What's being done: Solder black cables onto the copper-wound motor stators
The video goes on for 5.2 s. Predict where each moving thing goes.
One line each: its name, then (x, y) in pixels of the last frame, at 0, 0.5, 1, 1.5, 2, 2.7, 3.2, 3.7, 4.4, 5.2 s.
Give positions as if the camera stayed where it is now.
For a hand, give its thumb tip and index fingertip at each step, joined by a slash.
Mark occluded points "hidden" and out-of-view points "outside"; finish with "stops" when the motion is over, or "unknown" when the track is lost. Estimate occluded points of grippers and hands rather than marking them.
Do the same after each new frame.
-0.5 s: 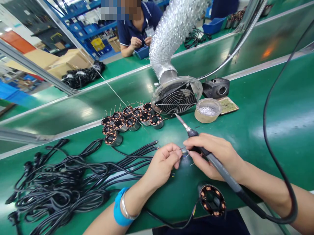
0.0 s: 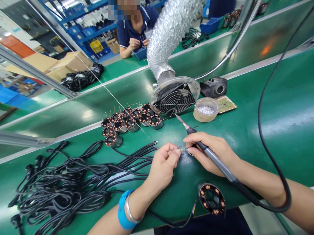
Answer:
soldering iron: (213, 157) (248, 141) (247, 145) (247, 177) (253, 171) (231, 165) (217, 172) (218, 162) (214, 159) (244, 158)
left hand: (182, 148)/(177, 156) (183, 151)/(177, 160) (184, 151)/(178, 160) (184, 153)/(178, 161) (184, 153)/(179, 161) (182, 152)/(179, 162) (182, 156)/(181, 163) (184, 150)/(177, 160) (184, 147)/(176, 157) (183, 147)/(174, 156)
right hand: (191, 147)/(185, 142) (219, 141)/(210, 139) (217, 146)/(211, 147) (222, 171)/(209, 169) (228, 167)/(217, 160) (203, 149)/(193, 142) (195, 157)/(187, 161) (193, 155)/(190, 153) (192, 149)/(186, 148) (219, 156)/(212, 152)

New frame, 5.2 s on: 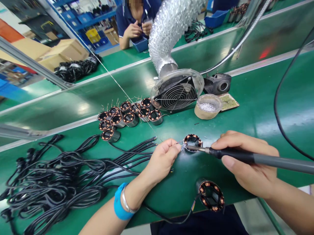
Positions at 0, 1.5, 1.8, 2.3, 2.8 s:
soldering iron: (250, 157) (228, 156) (206, 151) (212, 158) (208, 156)
solder wire: (128, 97) (128, 97) (126, 96) (122, 101) (126, 100)
black cable: (162, 221) (161, 221) (162, 220) (149, 202) (147, 203)
left hand: (184, 144)/(174, 153) (183, 145)/(175, 154) (180, 144)/(174, 153) (184, 151)/(182, 157) (183, 153)/(186, 157)
right hand: (222, 154)/(216, 150) (203, 139)/(199, 136) (190, 145)/(185, 145) (193, 151)/(189, 151) (193, 151)/(185, 150)

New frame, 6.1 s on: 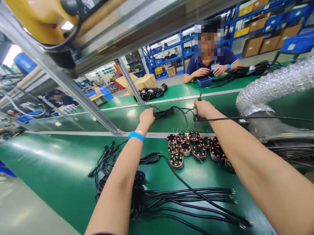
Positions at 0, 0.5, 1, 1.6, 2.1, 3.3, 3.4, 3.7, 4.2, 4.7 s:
soldering iron: (199, 108) (205, 113) outside outside outside outside outside outside outside outside
solder wire: hidden hidden (226, 101) (248, 133) (241, 124) (244, 133) (224, 137) (225, 130) (223, 124) hidden
copper-wound stator: (197, 116) (206, 116) (228, 124) stops
copper-wound stator: (201, 117) (209, 118) (219, 126) stops
black cable: (163, 113) (160, 120) stops
copper-wound stator: (177, 161) (177, 161) (188, 167) (312, 229) outside outside outside outside outside outside
copper-wound stator: (173, 149) (175, 148) (178, 154) (258, 193) (266, 197) stops
left hand: (152, 114)/(153, 113) (177, 157)/(174, 149) (185, 163)/(180, 163) (262, 215)/(260, 207) outside outside outside outside (216, 199)/(213, 198) unknown
right hand: (193, 110)/(195, 107) (198, 111)/(200, 108) outside outside/(312, 215) outside outside outside outside outside outside

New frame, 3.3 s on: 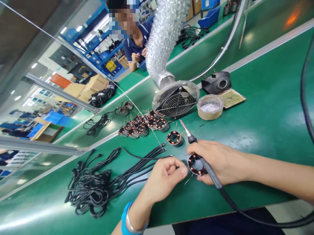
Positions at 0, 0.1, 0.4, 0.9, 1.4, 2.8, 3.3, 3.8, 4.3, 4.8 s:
soldering iron: (205, 163) (205, 163) (208, 163) (209, 162) (211, 157) (200, 167) (193, 175) (205, 163) (213, 161) (239, 158)
solder wire: (135, 108) (131, 116) (121, 111) (136, 104) hidden (121, 95) (125, 92) (124, 102) (121, 106) (127, 109)
copper-wound stator: (197, 164) (198, 164) (200, 164) (203, 164) (204, 159) (201, 161) (199, 161) (197, 160) (200, 161) (201, 161)
black cable: (137, 182) (137, 182) (137, 182) (137, 182) (137, 182) (131, 195) (125, 211) (123, 210) (126, 201) (127, 202)
left hand: (192, 170)/(188, 175) (192, 186)/(186, 184) (194, 176)/(195, 188) (149, 158)/(148, 158) unknown
right hand: (202, 171)/(191, 158) (202, 171)/(191, 157) (204, 170)/(193, 159) (202, 168)/(192, 155) (202, 166)/(191, 152) (183, 161)/(181, 159) (180, 166)/(169, 168) (188, 156)/(179, 156) (193, 153)/(187, 153) (213, 153)/(202, 150)

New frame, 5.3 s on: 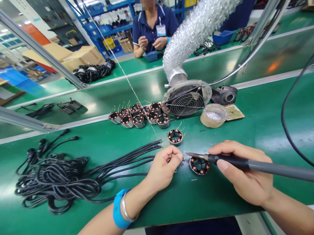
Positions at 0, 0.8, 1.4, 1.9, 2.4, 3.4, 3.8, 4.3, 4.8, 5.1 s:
soldering iron: (250, 164) (246, 198) (249, 192) (201, 206) (199, 200) (210, 181) (215, 177) (250, 182) (245, 183) (242, 191)
solder wire: (135, 93) (134, 93) (133, 98) (125, 94) (124, 93) (131, 83) (134, 84) (134, 90) (136, 92) (136, 93)
black cable: (108, 199) (109, 199) (106, 202) (120, 177) (120, 177) (110, 204) (103, 207) (107, 202) stops
left hand: (183, 154)/(180, 161) (184, 155)/(181, 162) (181, 154)/(177, 161) (167, 146)/(163, 153) (166, 148)/(164, 155) (185, 166)/(183, 173) (184, 162)/(181, 169) (181, 154)/(179, 161) stops
right hand: (219, 156)/(214, 156) (220, 182)/(209, 176) (227, 181)/(214, 175) (190, 188)/(181, 184) (188, 180)/(182, 177) (189, 166)/(181, 168) (193, 162)/(185, 162) (226, 171)/(214, 166) (220, 170)/(207, 166) (217, 176)/(204, 171)

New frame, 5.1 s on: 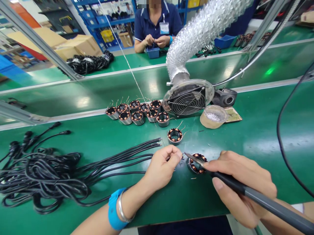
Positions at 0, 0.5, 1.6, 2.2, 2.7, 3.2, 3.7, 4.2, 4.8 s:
soldering iron: (245, 191) (249, 190) (222, 178) (220, 170) (219, 169) (213, 165) (232, 175) (262, 175) (260, 180)
solder wire: (138, 88) (139, 89) (139, 92) (139, 90) (140, 90) (143, 93) (145, 93) stops
copper-wound stator: (197, 163) (197, 163) (197, 166) (196, 164) (197, 165) (198, 164) (203, 165) stops
black cable: (103, 199) (103, 199) (97, 207) (102, 200) (102, 197) (101, 200) stops
left hand: (182, 152)/(179, 160) (182, 153)/(179, 161) (186, 162)/(182, 169) (187, 159)/(180, 166) (185, 157)/(179, 166) (184, 156)/(177, 163) (184, 157)/(179, 165) (183, 157)/(179, 166) (182, 158)/(179, 167)
right hand: (219, 176)/(207, 170) (223, 176)/(211, 169) (195, 160)/(188, 162) (195, 163)/(189, 155) (198, 157)/(193, 152) (196, 159)/(188, 150) (208, 160)/(199, 151) (229, 168)/(221, 162) (229, 174)/(221, 168)

